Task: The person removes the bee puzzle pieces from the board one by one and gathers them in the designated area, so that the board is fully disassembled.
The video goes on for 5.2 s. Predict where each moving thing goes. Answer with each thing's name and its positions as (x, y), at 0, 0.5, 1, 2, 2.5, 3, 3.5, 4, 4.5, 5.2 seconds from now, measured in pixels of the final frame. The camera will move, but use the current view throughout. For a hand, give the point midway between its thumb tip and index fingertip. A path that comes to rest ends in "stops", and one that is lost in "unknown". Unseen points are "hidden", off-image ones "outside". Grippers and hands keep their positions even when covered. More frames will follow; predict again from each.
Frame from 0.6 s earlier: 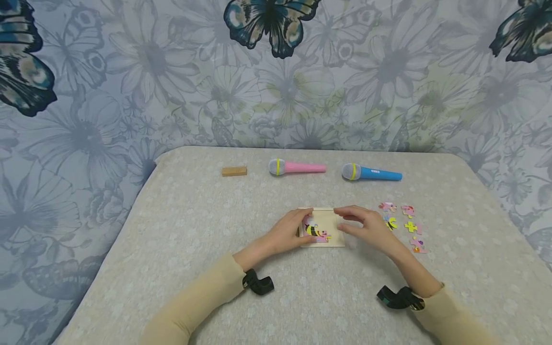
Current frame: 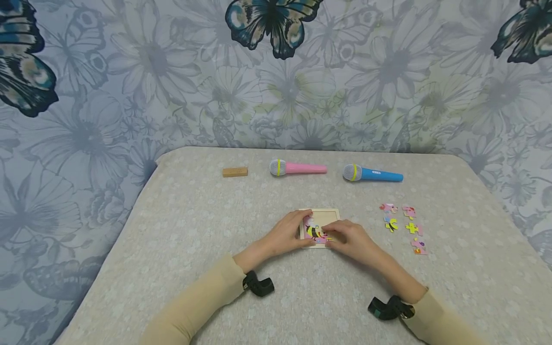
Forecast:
pink puzzle piece with striped tab: (322, 238) (323, 238) (323, 237) (371, 226) (397, 246) stops
left hand: (306, 226) (306, 227) (306, 225) (305, 222) (304, 222) (301, 219) stops
right hand: (317, 237) (316, 237) (315, 237) (366, 225) (390, 244) (382, 231) (310, 215) (304, 218) (303, 217) (307, 212)

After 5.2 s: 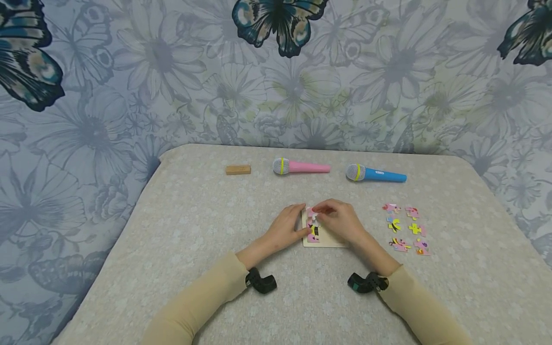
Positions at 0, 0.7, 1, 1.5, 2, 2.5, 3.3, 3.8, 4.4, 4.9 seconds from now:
pink corner puzzle piece with red spot: (312, 214) (372, 201) stops
puzzle piece with bee wing and stripes: (313, 226) (313, 226) (313, 226) (313, 226) (313, 226) (313, 226) (313, 225) (316, 222) (376, 221) (378, 223)
right hand: (310, 212) (368, 200) (369, 206) (363, 199) (323, 212) (307, 224) (307, 223) (310, 220) (369, 219) (353, 215)

